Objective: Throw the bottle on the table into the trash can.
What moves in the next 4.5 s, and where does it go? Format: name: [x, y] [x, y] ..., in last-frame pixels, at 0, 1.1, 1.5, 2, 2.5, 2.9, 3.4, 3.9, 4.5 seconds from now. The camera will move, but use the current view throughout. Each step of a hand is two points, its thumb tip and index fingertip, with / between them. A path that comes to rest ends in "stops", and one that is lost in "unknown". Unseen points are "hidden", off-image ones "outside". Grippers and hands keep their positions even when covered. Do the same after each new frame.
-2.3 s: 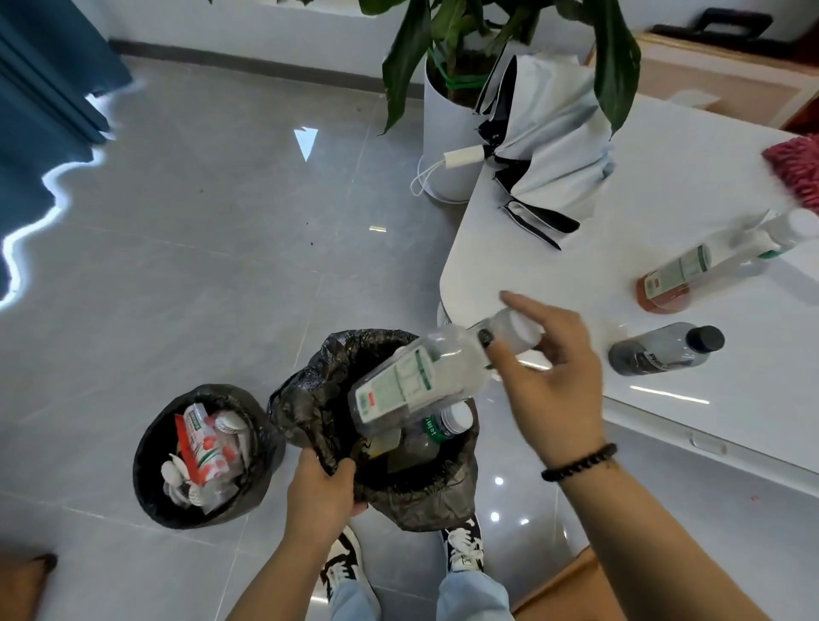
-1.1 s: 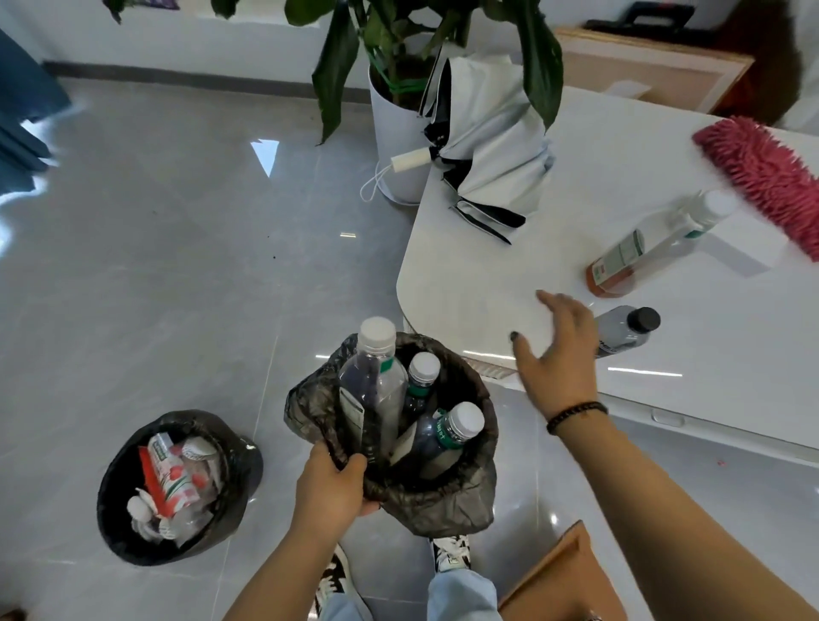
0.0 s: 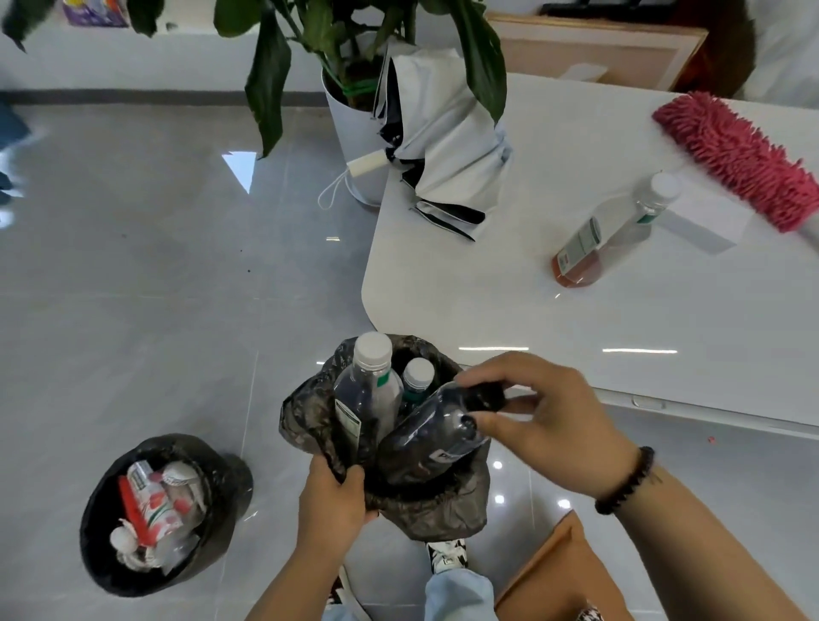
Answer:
black-lined trash can with bottles: [390, 435] [388, 421] [412, 407] [422, 426] [363, 454] [295, 502] [221, 573] [145, 594] [98, 588]
empty clear bottle with white cap: [367, 398] [328, 389] [353, 376] [370, 402] [313, 434] [244, 490] [175, 562] [57, 579] [20, 617]
dark bottle with black cap: [435, 433] [385, 414] [408, 398] [422, 429] [372, 462] [304, 518] outside outside outside
large bottle with leftover amber tea: [610, 234] [610, 234] [610, 234] [590, 267] [428, 350] [226, 460] [124, 560] [80, 540] [9, 616]
left hand: [354, 466]/[345, 452] [345, 468]/[345, 458] [376, 451]/[374, 445] [387, 476]/[383, 470] [326, 511]/[315, 494] [253, 562]/[241, 545] [166, 616]/[155, 584] outside outside
right hand: [468, 417]/[455, 383] [555, 273]/[556, 259] [605, 220]/[611, 187] [598, 268]/[596, 231] [462, 309]/[469, 253] [245, 412]/[211, 349] [69, 429]/[56, 390] [14, 482]/[47, 436] outside/[6, 489]

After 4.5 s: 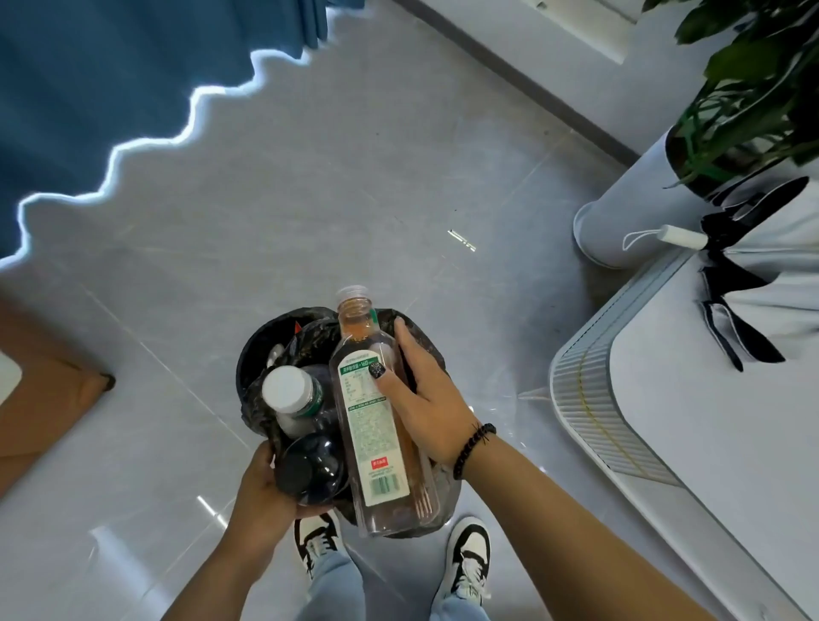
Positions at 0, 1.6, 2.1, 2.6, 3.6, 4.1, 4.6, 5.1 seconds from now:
black-lined trash can with bottles: [356, 426] hidden hidden [85, 408] outside outside outside outside
black-lined trash can with wrappers: [279, 348] [325, 366] [331, 339] [337, 307] [420, 58] outside outside outside
empty clear bottle with white cap: [298, 403] hidden hidden outside outside outside outside outside
dark bottle with black cap: [311, 470] hidden hidden [26, 490] outside outside outside outside
large bottle with leftover amber tea: [380, 420] hidden hidden [67, 401] outside outside outside outside
right hand: [372, 367]/[395, 316] [323, 413]/[329, 414] unknown

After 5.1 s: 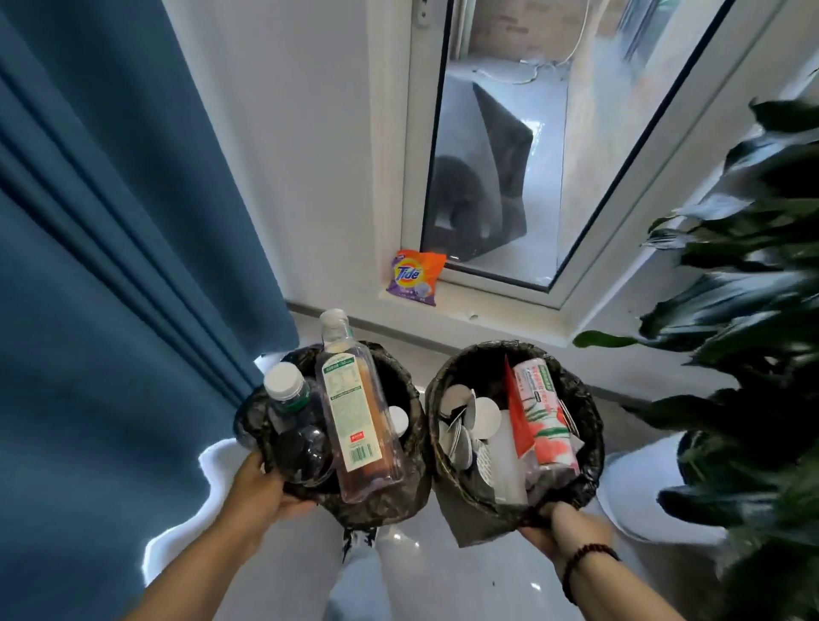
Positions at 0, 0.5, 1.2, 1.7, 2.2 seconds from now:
black-lined trash can with bottles: [339, 435] [377, 309] [404, 321] [407, 339] [403, 351]
black-lined trash can with wrappers: [513, 438] [509, 339] [495, 338] [486, 358] [479, 370]
empty clear bottle with white cap: [293, 398] [350, 288] [385, 310] [390, 330] [383, 342]
dark bottle with black cap: [302, 453] [349, 322] [386, 334] [390, 351] [386, 364]
large bottle with leftover amber tea: [357, 412] [392, 307] [415, 326] [414, 343] [409, 353]
left hand: [299, 453]/[306, 442] [355, 318]/[353, 309] [378, 323]/[384, 322] [398, 356]/[390, 338] [388, 360]/[384, 353]
right hand: [536, 522]/[533, 505] [500, 389]/[505, 385] [487, 370]/[491, 368] [474, 388]/[478, 383] [471, 400]/[475, 393]

